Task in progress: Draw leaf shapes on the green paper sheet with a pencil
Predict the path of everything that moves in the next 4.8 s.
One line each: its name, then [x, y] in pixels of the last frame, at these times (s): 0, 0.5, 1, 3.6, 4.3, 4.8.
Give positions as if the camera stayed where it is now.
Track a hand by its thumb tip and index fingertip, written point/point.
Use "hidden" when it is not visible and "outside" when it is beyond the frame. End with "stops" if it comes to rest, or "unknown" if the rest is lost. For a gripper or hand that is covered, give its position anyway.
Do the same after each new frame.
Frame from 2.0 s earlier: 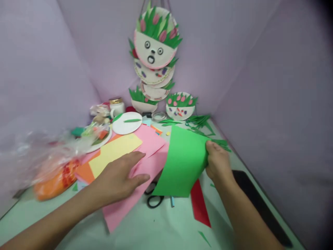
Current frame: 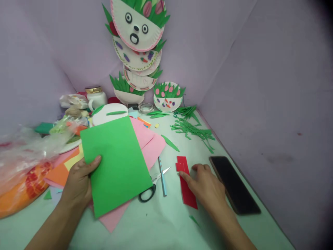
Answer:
green paper sheet: [116, 165] [119, 172] [119, 167] [163, 137] stops
red paper strip: [186, 182] [190, 162] hidden [170, 125] stops
left hand: [107, 160]/[104, 152] [110, 164]/[109, 156] [111, 161]/[109, 158] [113, 132]/[112, 125] [119, 138]/[118, 132] [98, 113]/[95, 111]
right hand: [184, 170]/[192, 170] [184, 154]/[185, 156] unknown

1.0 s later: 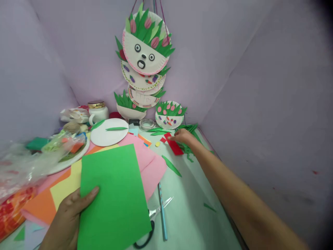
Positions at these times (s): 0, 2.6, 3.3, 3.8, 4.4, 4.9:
green paper sheet: [113, 198] [165, 162] stops
small bunch of green paper leaves: [97, 125] [97, 125] [97, 125] [97, 125] [93, 134] [95, 137]
left hand: [105, 193]/[103, 183] [111, 149]/[111, 141] [117, 157]/[116, 150] [98, 128]/[96, 125] [97, 133]/[95, 130] [98, 136]/[96, 133]

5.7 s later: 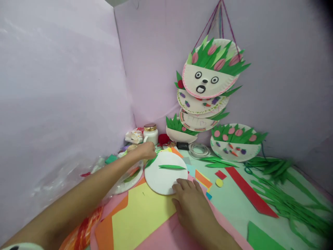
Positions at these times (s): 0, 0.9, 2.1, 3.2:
light blue pencil: hidden hidden outside [262, 245]
small bunch of green paper leaves: [151, 160] [162, 159] stops
left hand: [154, 156]/[152, 152] outside outside outside
right hand: [179, 199]/[171, 190] outside [238, 204]/[234, 193] [261, 230]/[252, 214]

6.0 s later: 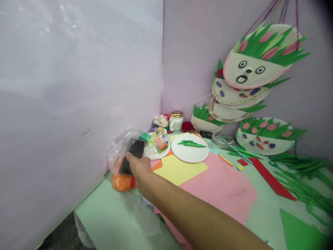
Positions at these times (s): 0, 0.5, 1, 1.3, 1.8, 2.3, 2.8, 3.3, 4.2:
green paper sheet: [303, 233] [303, 233] outside outside outside [212, 180] [247, 206] outside outside
black smartphone: [133, 157] [155, 153] stops
right hand: [128, 153]/[135, 156] outside/[274, 220] outside unknown

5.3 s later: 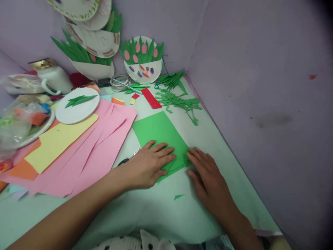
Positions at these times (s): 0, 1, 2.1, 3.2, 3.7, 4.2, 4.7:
green paper sheet: [160, 142] [160, 142] [177, 141] [182, 152] [148, 161] [148, 157] [148, 157]
black-handled scissors: [129, 158] [129, 158] [128, 155] [97, 147] stops
green paper leaf cutout: [174, 167] [175, 166] [173, 162] [207, 125] [175, 153] [176, 151] [177, 161]
left hand: [165, 172]/[176, 157] [169, 182]/[177, 167] [121, 179]/[133, 158] [182, 190]/[183, 171] [145, 174]/[147, 167] [165, 169]/[172, 156] [170, 167]/[180, 153]
right hand: [191, 170]/[186, 154] [181, 178]/[175, 164] [187, 181]/[180, 171] [205, 133]/[204, 133] [179, 160]/[179, 161] [180, 155]/[184, 167] [187, 162]/[184, 155]

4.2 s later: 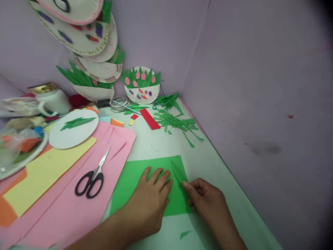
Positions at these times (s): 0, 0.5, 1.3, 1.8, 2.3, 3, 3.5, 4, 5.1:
green paper leaf cutout: [180, 178] [183, 191] stops
left hand: [169, 200]/[174, 182] [173, 195]/[183, 178] [170, 203]/[179, 184] [175, 193]/[181, 178] [174, 193]/[180, 177] [177, 200]/[180, 178] [176, 191]/[180, 170] [178, 195]/[180, 172] [179, 198]/[180, 173]
right hand: [184, 181]/[189, 195] [191, 191]/[187, 182] [185, 205]/[180, 193] [185, 204]/[181, 195] [186, 205]/[182, 198] [190, 209]/[182, 189] [187, 197]/[180, 178] stops

